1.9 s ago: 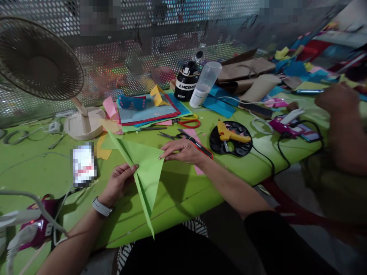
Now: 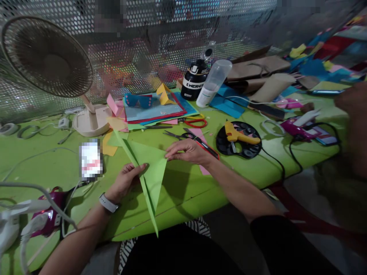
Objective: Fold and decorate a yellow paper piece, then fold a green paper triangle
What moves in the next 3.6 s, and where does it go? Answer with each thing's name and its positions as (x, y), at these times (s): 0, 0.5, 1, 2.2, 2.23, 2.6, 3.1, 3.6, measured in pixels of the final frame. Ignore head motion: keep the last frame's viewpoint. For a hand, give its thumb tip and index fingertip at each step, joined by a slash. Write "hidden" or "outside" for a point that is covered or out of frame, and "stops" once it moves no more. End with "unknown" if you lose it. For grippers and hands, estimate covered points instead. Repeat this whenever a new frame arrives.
green folded paper triangle: (148, 167) (149, 168) (147, 166) (129, 155) (129, 155) (127, 153) (135, 153) (139, 150)
left hand: (147, 167)/(147, 167) (150, 172)/(150, 173) (150, 171)/(149, 177) (147, 165)/(145, 157) (147, 165)/(144, 158) (142, 161)/(140, 157) (147, 164)/(147, 160) (145, 165)/(144, 163)
right hand: (169, 161)/(166, 159) (167, 156)/(167, 153) (166, 155)/(165, 147) (158, 161)/(159, 155) (158, 161)/(159, 155) (157, 162)/(157, 157) (150, 168)/(156, 170) (154, 164)/(158, 166)

